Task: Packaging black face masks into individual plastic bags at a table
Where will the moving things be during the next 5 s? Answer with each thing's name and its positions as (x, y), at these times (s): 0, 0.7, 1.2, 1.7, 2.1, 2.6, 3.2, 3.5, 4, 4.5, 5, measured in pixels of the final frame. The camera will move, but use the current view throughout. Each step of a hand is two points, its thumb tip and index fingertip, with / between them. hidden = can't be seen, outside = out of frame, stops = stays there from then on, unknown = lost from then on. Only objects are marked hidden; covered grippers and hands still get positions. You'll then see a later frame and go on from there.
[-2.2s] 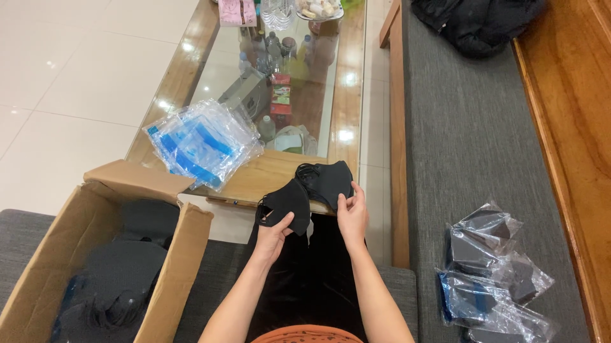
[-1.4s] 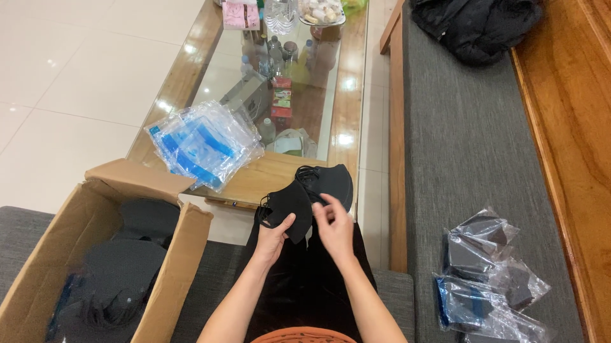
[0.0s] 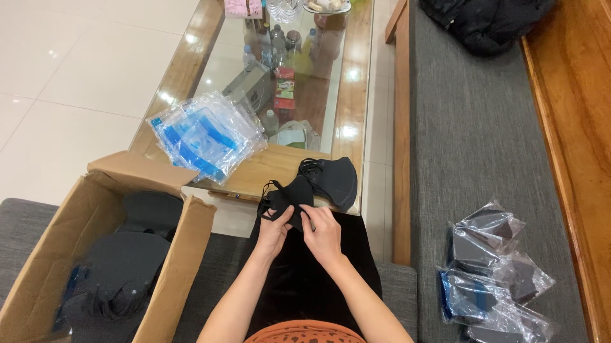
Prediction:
black face mask: (297, 195) (337, 174) (337, 177) (335, 176) (337, 178) (337, 178) (337, 178) (337, 178) hidden hidden hidden
black face mask: hidden (291, 202) (292, 201) (293, 201) (294, 202) (299, 201) (299, 193) (299, 193) (334, 176) stops
left hand: (297, 203)/(292, 201) (297, 206)/(289, 201) (297, 208)/(287, 204) (300, 206)/(291, 202) (298, 207)/(288, 204) (304, 214)/(299, 205) (298, 209)/(293, 205) (301, 210)/(295, 205) (284, 210)/(277, 205) (295, 212)/(283, 208) (296, 211)/(280, 206)
right hand: (304, 211)/(300, 205) (344, 190)/(348, 188) (346, 189)/(356, 181) (343, 189)/(349, 180) (329, 193)/(335, 184) (314, 206)/(319, 186) (303, 212)/(300, 204) (305, 212)/(301, 205) (341, 192)/(346, 189) (347, 193)/(354, 184) (345, 194)/(348, 183)

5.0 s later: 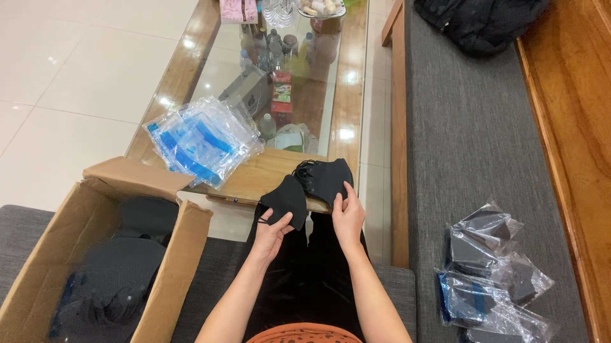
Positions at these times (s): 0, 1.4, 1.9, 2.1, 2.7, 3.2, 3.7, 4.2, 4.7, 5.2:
black face mask: (286, 200) (283, 199) (306, 186) (331, 181) hidden hidden hidden hidden hidden hidden
left hand: (292, 213)/(277, 209) (293, 211)/(288, 208) (290, 211)/(290, 207) (290, 210)/(291, 205) (289, 209)/(291, 205) (305, 197)/(306, 186) (318, 203)/(323, 167) (318, 194)/(329, 176) (318, 196)/(328, 174) (316, 199)/(329, 176)
right hand: (341, 195)/(344, 184) (299, 213)/(301, 203) (322, 197)/(324, 190) (340, 194)/(346, 187) (337, 193)/(359, 181) (326, 197)/(343, 187) (325, 198)/(331, 184) (331, 198)/(335, 185) stops

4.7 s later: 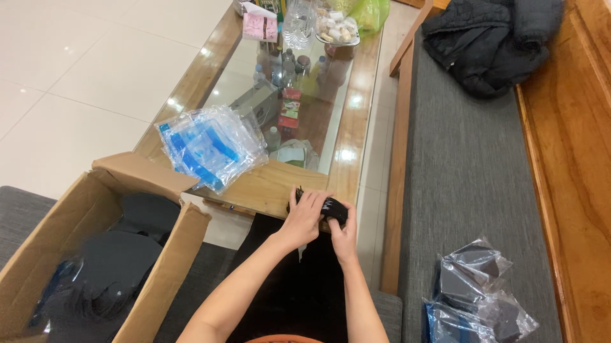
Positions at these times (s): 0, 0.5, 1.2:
stack of black face masks: (325, 206) (324, 209) (310, 224)
left hand: (319, 214)/(332, 193) (317, 217)/(333, 196) (306, 214)/(307, 200)
right hand: (333, 218)/(337, 205) (332, 218)/(339, 205) (316, 225)/(316, 213)

